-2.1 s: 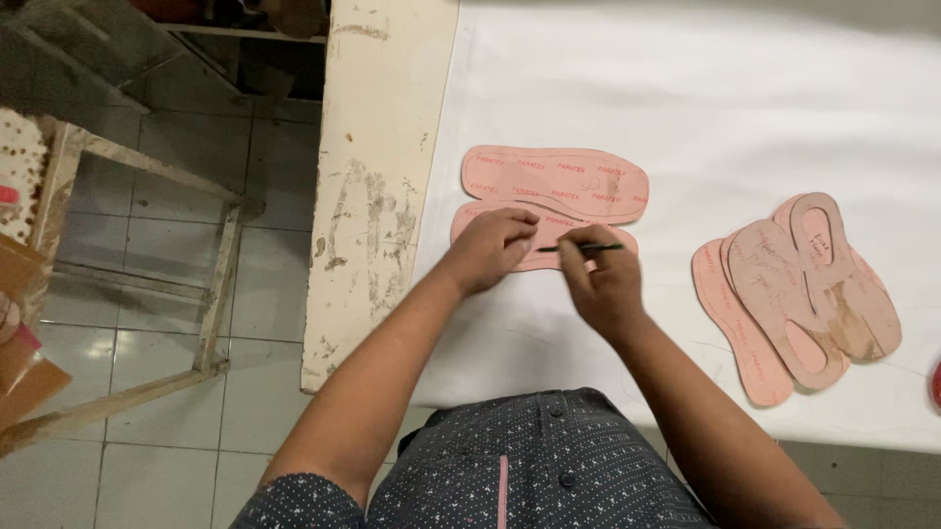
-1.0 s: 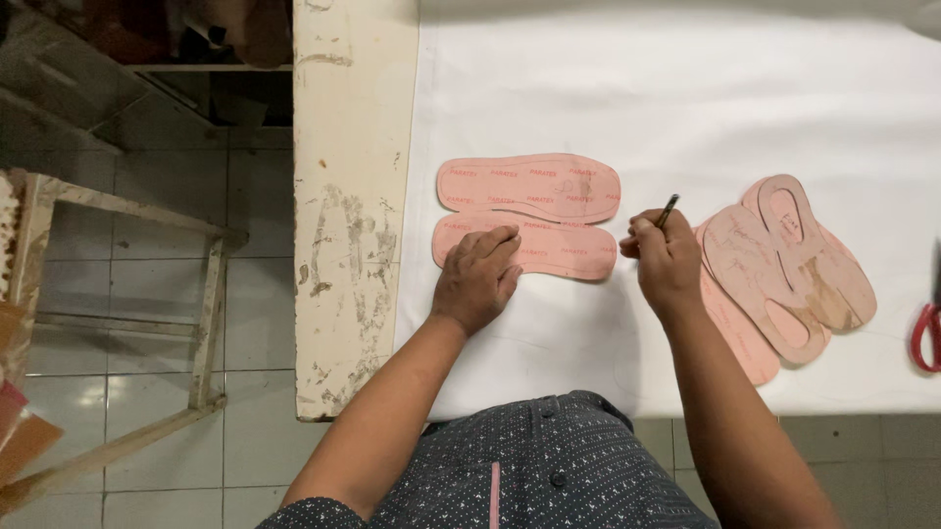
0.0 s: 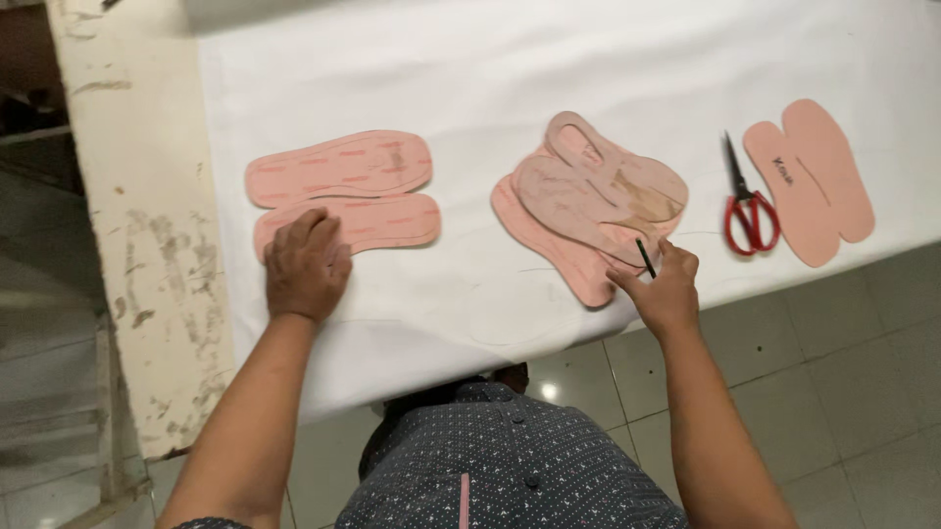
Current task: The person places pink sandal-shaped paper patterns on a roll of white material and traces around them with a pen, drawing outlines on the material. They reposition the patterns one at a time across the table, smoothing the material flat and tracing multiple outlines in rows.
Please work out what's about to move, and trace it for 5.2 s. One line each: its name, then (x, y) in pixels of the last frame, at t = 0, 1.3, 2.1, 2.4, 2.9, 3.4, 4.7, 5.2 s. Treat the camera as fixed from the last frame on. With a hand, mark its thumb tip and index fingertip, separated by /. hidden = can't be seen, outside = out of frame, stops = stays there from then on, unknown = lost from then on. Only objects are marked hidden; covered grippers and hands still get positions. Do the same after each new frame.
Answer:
pink double-sole pattern with red print: (344, 195) (344, 195) (344, 195) (344, 195) (344, 195) (351, 198) (524, 157) (523, 160)
black pen: (647, 260) (648, 300) outside (740, 245) (658, 191) (478, 169) (625, 168) (625, 172)
stack of worn pink sandal patterns: (591, 206) (614, 195) (631, 206) (635, 209) (610, 107) outside stops
plain pink pattern with bold black lettering: (809, 181) (809, 181) outside (632, 220) (559, 138) outside stops
left hand: (346, 247)/(337, 217) (530, 278)/(526, 269) (570, 244)/(572, 235) (581, 246)/(592, 243) (471, 245)/(467, 234) (293, 230)/(255, 221) (459, 226)/(444, 199) (456, 228)/(442, 201)
right hand: (600, 274)/(663, 232) (640, 302)/(649, 254) outside (727, 249)/(721, 239) (626, 189)/(629, 187) (470, 180)/(472, 172) (600, 181)/(606, 159) (599, 185)/(603, 171)

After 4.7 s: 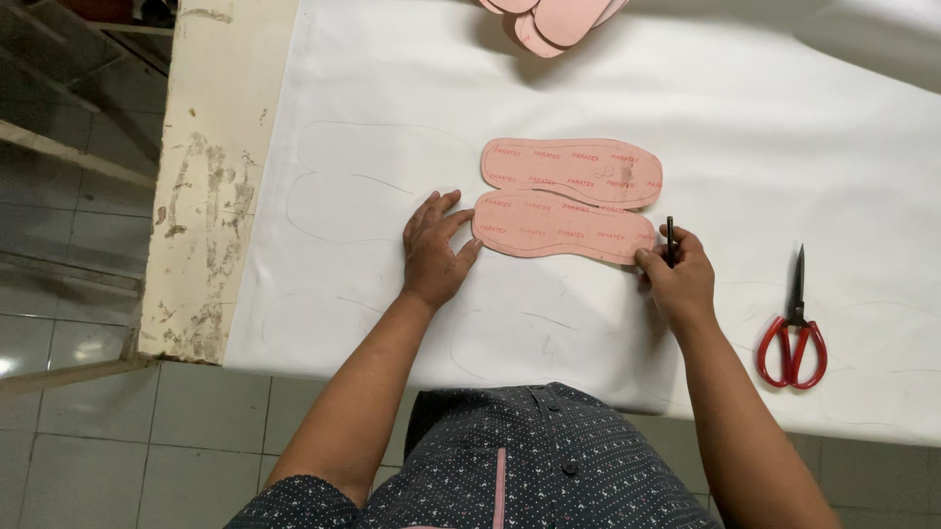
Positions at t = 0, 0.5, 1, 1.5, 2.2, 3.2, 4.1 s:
black pen: (670, 244) (670, 248) (671, 246) (667, 247) (666, 249) (539, 232) (522, 176)
left hand: (479, 244)/(474, 213) (476, 245)/(472, 214) (475, 242)/(468, 216) (469, 243)/(469, 220) (476, 242)/(471, 214) (587, 311)/(579, 253) (582, 306)/(573, 255)
right hand: (638, 248)/(656, 227) (637, 252)/(648, 238) (639, 252)/(649, 239) (639, 251)/(648, 238) (638, 253)/(648, 241) (530, 240)/(530, 234) (511, 181)/(514, 179)

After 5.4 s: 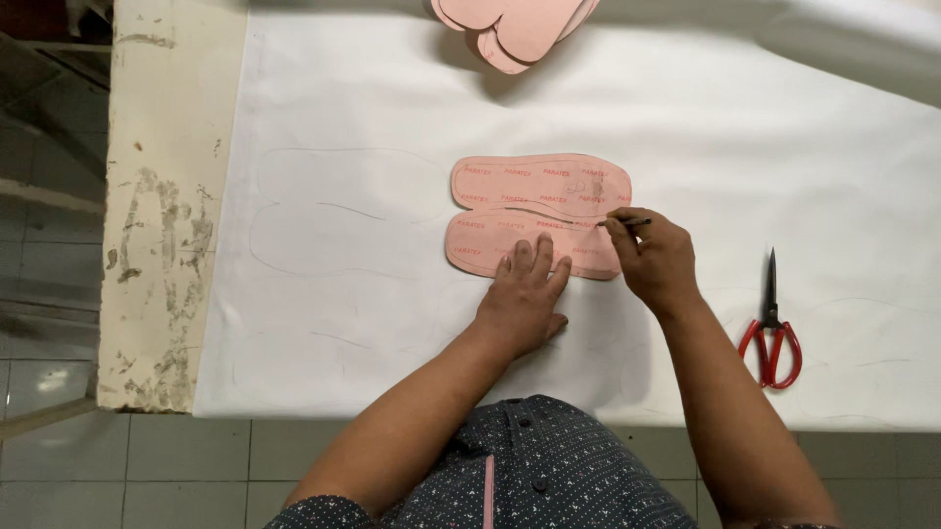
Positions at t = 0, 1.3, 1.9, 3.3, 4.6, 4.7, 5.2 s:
pink double-sole pattern with red print: (538, 215) (538, 215) (538, 215) (538, 215) (783, 200) (790, 178) (707, 216)
black pen: (626, 222) (583, 220) (601, 218) (748, 354) (846, 284) (852, 260) (799, 246)
red-handled scissors: (770, 323) (770, 323) (770, 323) (769, 332) (935, 341) stops
left hand: (562, 324)/(565, 258) (530, 269)/(541, 245) (531, 265)/(541, 245) (470, 228)/(443, 198) (623, 262)/(601, 226) (607, 258)/(595, 220) (616, 274)/(613, 238)
right hand: (616, 222)/(619, 218) (573, 221)/(572, 214) (579, 214)/(582, 214) (719, 357)/(748, 344) (811, 268)/(810, 267) (817, 245)/(814, 243) (774, 255)/(782, 248)

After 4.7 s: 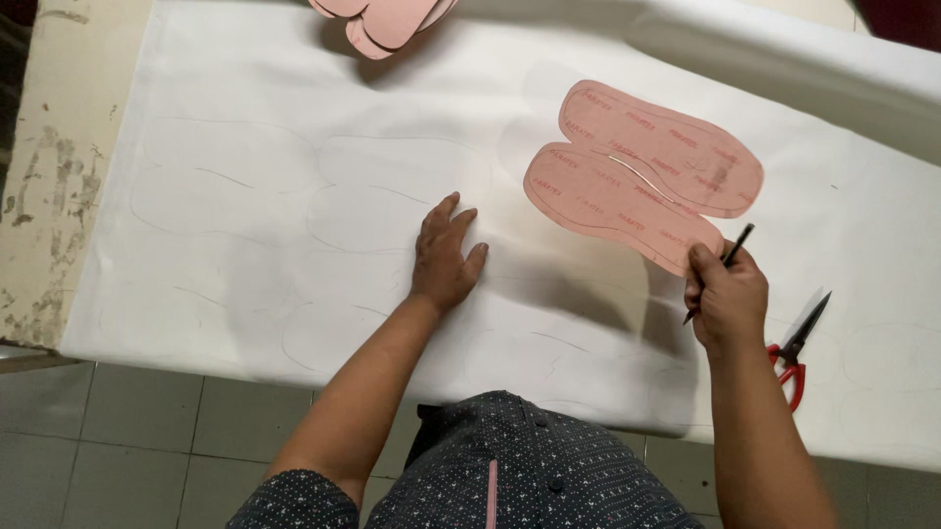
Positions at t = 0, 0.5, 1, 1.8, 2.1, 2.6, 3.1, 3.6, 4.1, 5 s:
pink double-sole pattern with red print: (644, 176) (589, 216) (586, 221) stops
black pen: (722, 269) (682, 254) (682, 261) (681, 262) (677, 262) (678, 261) (675, 261) (674, 262) (665, 263) (502, 243)
left hand: (484, 250)/(474, 211) (494, 267)/(493, 231) (492, 266)/(491, 229) (492, 267)/(493, 229) (490, 267)/(493, 230) (490, 266)/(490, 234) (488, 265)/(491, 233) (488, 264)/(490, 234) (507, 266)/(521, 252) (583, 326)/(586, 269)
right hand: (690, 251)/(690, 250) (655, 260)/(670, 256) (660, 264)/(666, 257) (659, 271)/(667, 268) (659, 271)/(668, 270) (661, 273)/(665, 270) (659, 271)/(663, 269) (658, 272)/(662, 270) (654, 272)/(664, 267) (494, 255)/(509, 255)

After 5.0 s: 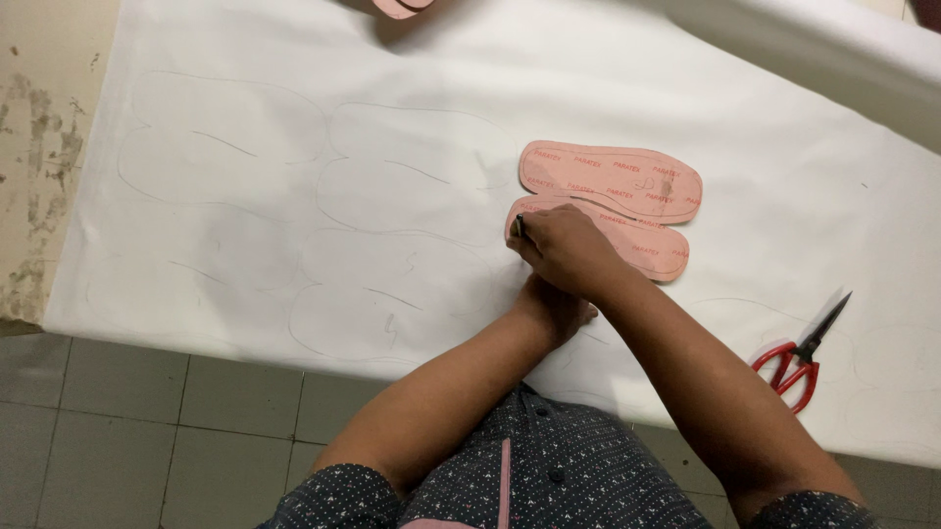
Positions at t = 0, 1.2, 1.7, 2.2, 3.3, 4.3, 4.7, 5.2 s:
pink double-sole pattern with red print: (603, 207) (603, 207) (603, 207) (603, 207) (603, 207) (603, 207) (561, 243) (438, 322)
black pen: (520, 226) (715, 154) (685, 226) (681, 293) (643, 218) (726, 240) (642, 308) (565, 336)
left hand: (594, 314)/(601, 256) (565, 266)/(619, 220) (566, 253)/(617, 220) (574, 239)/(616, 226) (575, 266)/(582, 235) (564, 260)/(582, 223) (477, 263)/(454, 237) (359, 333)/(368, 319)
right hand: (512, 238)/(526, 240) (693, 151)/(696, 153) (678, 223)/(679, 221) (661, 288)/(668, 281) (634, 216)/(629, 213) (707, 224)/(692, 229) (622, 306)/(616, 311) (551, 349)/(547, 337)

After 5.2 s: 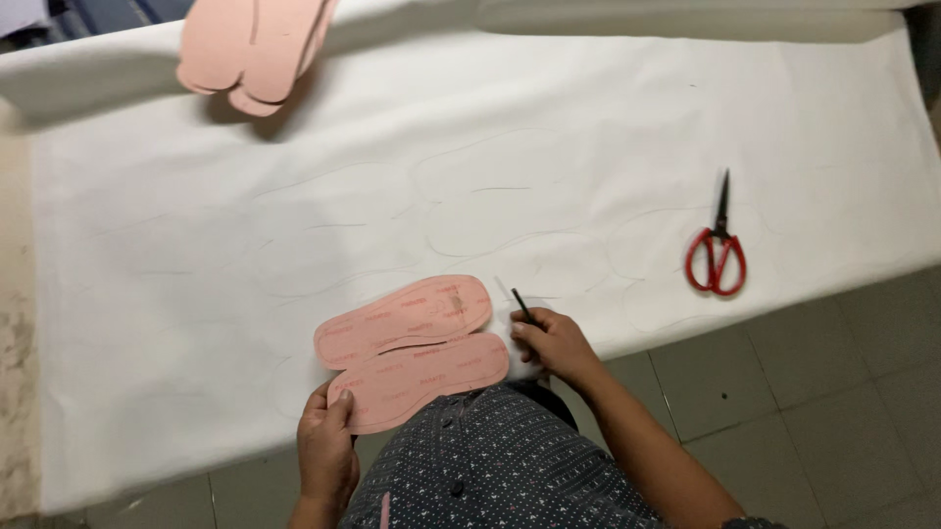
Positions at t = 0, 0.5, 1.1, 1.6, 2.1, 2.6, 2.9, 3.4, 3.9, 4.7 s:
pink double-sole pattern with red print: (412, 350) (255, 367) (367, 338) (415, 301) (526, 218) (715, 186) (618, 222) (650, 162) stops
black pen: (526, 312) (529, 295) (558, 217) (671, 227) (760, 231) (724, 229) (700, 228) (747, 156) (737, 162) (732, 167)
red-handled scissors: (719, 237) (719, 237) (719, 237) (719, 237) (770, 210) (846, 193) stops
left hand: (342, 389)/(347, 375) (224, 444)/(222, 427) (361, 415)/(366, 399) (382, 383)/(387, 363) (486, 287)/(474, 272) (622, 243)/(613, 238) (660, 242)/(643, 244) (594, 231)/(570, 199) (580, 228)/(568, 202) (588, 231)/(561, 206)
right hand: (518, 327)/(514, 320) (519, 309)/(519, 311) (546, 201)/(533, 224) (642, 235)/(664, 220) (749, 241)/(783, 227) (789, 208)/(748, 216) (683, 246)/(670, 243) (715, 173)/(721, 167) (709, 183)/(720, 172) (710, 184)/(722, 173)

